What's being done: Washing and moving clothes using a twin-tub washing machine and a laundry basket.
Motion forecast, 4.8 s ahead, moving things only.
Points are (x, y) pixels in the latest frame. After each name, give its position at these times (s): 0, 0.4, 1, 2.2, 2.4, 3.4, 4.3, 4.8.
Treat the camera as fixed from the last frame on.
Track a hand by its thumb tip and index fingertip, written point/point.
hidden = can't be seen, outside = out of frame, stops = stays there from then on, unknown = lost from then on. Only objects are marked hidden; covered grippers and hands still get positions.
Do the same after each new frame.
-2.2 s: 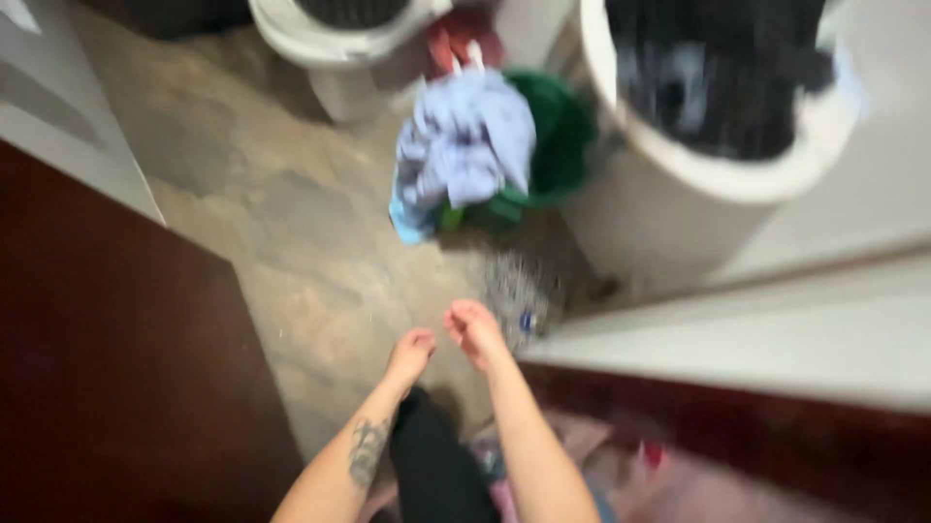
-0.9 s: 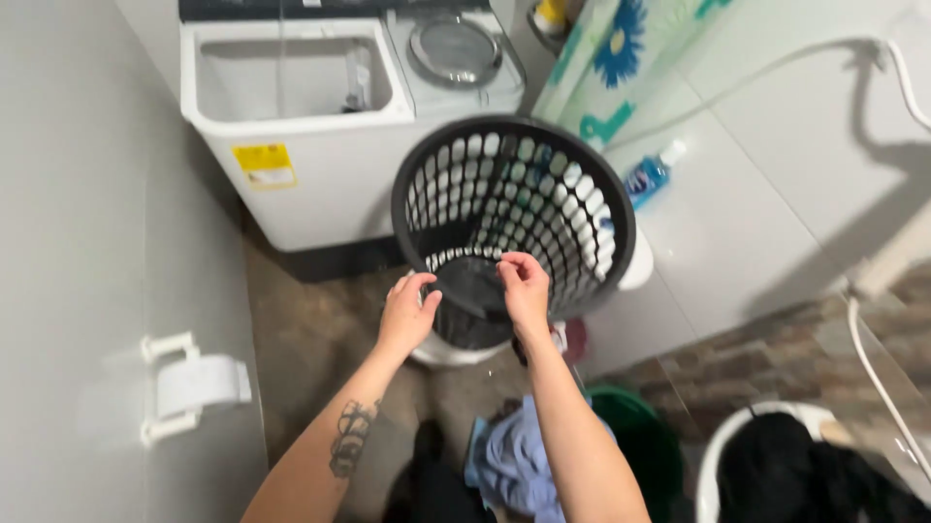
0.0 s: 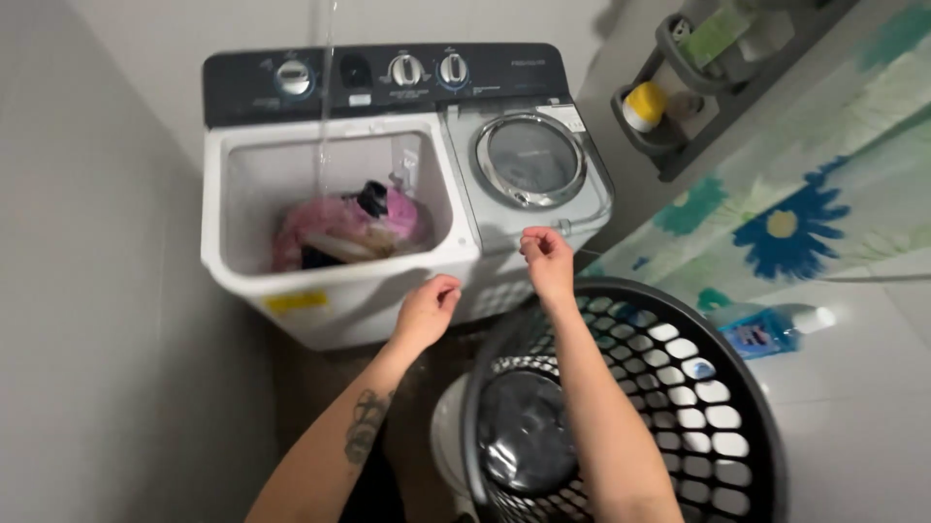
transparent grey spinner lid with chrome ring: (528, 164) (528, 164) (528, 164) (528, 164) (528, 164) (530, 147) (532, 0) outside
left hand: (456, 292)/(455, 284) (436, 215)/(437, 206) (452, 97)/(458, 80) (513, 200)/(514, 171) (503, 245)/(508, 212) (496, 227)/(507, 189) outside (500, 150)/(484, 105)
right hand: (526, 240)/(523, 236) (486, 172)/(489, 167) (480, 142)/(489, 124) (566, 189)/(570, 184) (557, 221)/(560, 217) (574, 225)/(570, 223) (544, 211)/(543, 210) (536, 220)/(542, 204)

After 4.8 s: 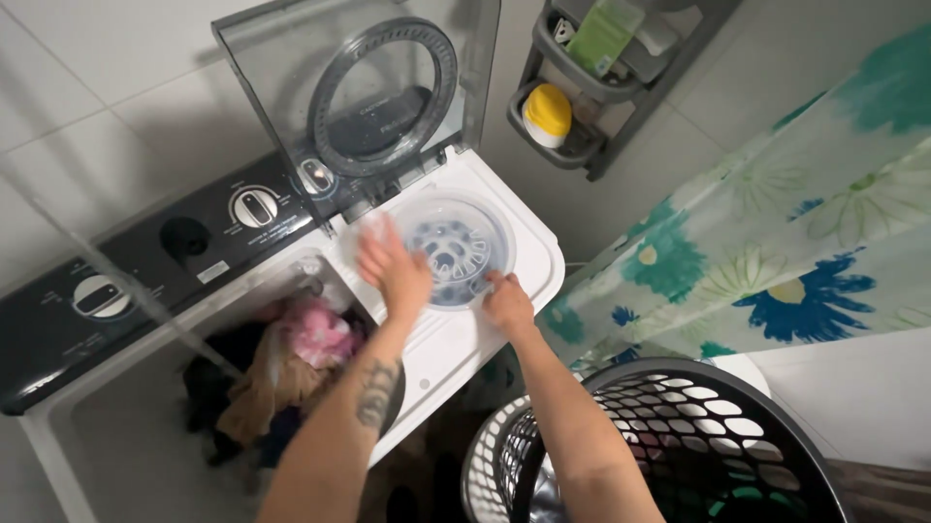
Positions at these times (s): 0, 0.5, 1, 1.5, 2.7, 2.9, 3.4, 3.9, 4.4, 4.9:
round translucent inner lid: (455, 248) (442, 242) (424, 173) (399, 157) stops
left hand: (423, 252)/(381, 215) (454, 291)/(451, 262) (386, 200)/(373, 195) (369, 205)/(338, 195) (428, 298)/(423, 291) (429, 299)/(423, 283) (425, 297)/(429, 269) (427, 293)/(435, 277) (429, 295)/(432, 273) (435, 287)/(435, 267)
right hand: (492, 296)/(489, 273) (491, 273)/(487, 249) (464, 289)/(477, 260) (473, 292)/(471, 276) (435, 302)/(453, 277) (441, 300)/(457, 277) (454, 298)/(455, 266) (441, 304)/(455, 261) (435, 297)/(454, 268) (435, 286)/(455, 265)

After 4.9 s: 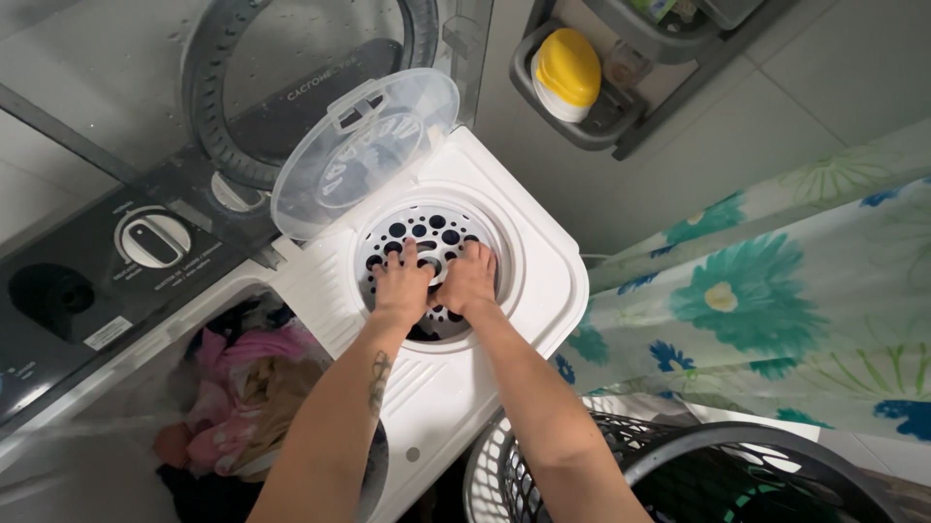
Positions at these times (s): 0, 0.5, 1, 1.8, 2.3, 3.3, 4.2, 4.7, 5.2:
white perforated plastic disc: (431, 266) (438, 255) (449, 239) (575, 391) (694, 514) outside outside outside outside
left hand: (428, 302)/(426, 277) (427, 295)/(431, 267) (445, 316)/(442, 265) outside outside outside outside outside outside
right hand: (427, 306)/(452, 276) (433, 295)/(454, 264) (463, 292)/(476, 263) outside outside outside outside outside outside

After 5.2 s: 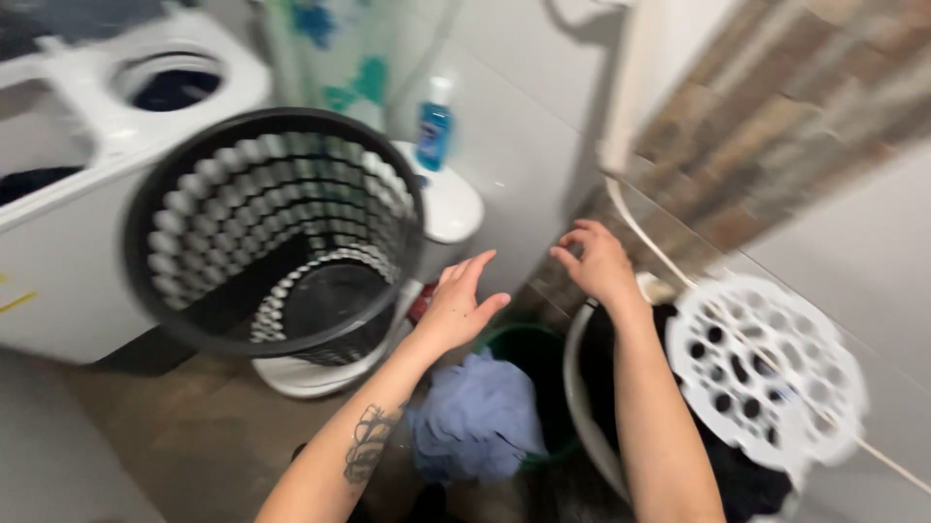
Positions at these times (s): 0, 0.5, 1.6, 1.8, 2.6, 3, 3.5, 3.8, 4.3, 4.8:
left hand: (505, 299)/(490, 251) (248, 238)/(230, 199) (124, 134)/(117, 118) (129, 120)/(127, 107) (161, 114)/(170, 90) (170, 117)/(165, 112) (147, 86)/(137, 84) (156, 104)/(135, 64) (161, 108)/(159, 102) (155, 75)/(149, 70)
right hand: (556, 251)/(564, 244) (307, 212)/(318, 205) (162, 112)/(171, 104) (171, 110)/(179, 96) (168, 131)/(186, 109) stops

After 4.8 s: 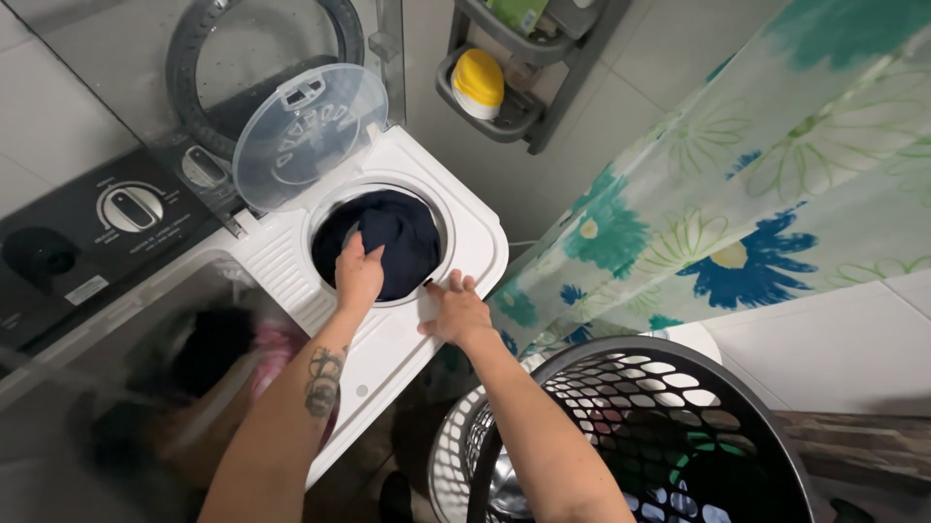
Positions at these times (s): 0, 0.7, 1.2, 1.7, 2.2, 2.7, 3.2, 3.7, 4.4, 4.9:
navy garment with grey trim: (387, 241) (409, 216) (462, 215) (528, 235) (661, 242) (631, 388) (544, 396) (541, 426) (519, 427) (519, 427)
left hand: (382, 246)/(370, 235) (409, 216)/(396, 192) (418, 302)/(362, 205) (440, 247)/(414, 217) (735, 368)/(721, 352) outside/(716, 479) (563, 497)/(569, 458) (677, 518)/(671, 479) (567, 464)/(569, 433) (501, 396)/(499, 354)
right hand: (422, 334)/(428, 283) (382, 298)/(417, 230) (524, 233)/(533, 236) (670, 280)/(668, 275) (709, 361)/(704, 347) (705, 450)/(693, 431) (667, 471)/(659, 463) (659, 488)/(655, 468) (591, 451)/(584, 431) (545, 399)/(544, 376)

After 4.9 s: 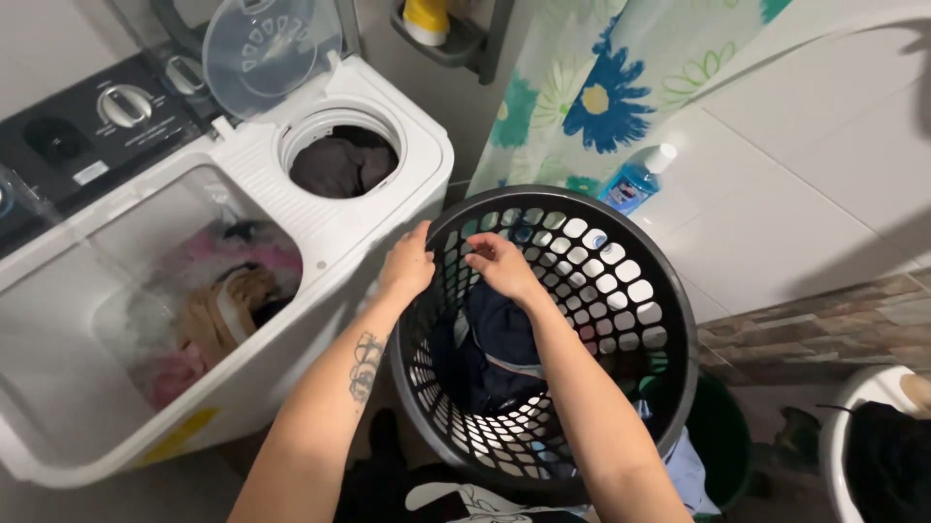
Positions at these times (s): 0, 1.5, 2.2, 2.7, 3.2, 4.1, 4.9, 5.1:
dark grey trousers: (342, 163) (347, 156) (342, 135) (385, 66) (443, 48) (488, 133) (521, 207) (519, 205)
left hand: (429, 255)/(427, 222) (346, 185)/(354, 175) (352, 130)/(353, 127) (418, 69)/(417, 37) (308, 114)/(297, 90) (374, 50)/(342, 32) (617, 213)/(661, 181) (606, 255)/(649, 211)
right hand: (467, 258)/(468, 243) (380, 196)/(383, 164) (382, 192)/(388, 151) (413, 116)/(411, 104) (455, 43)/(434, 39) (554, 187)/(531, 169) (551, 251)/(559, 229) (572, 244)/(570, 227)

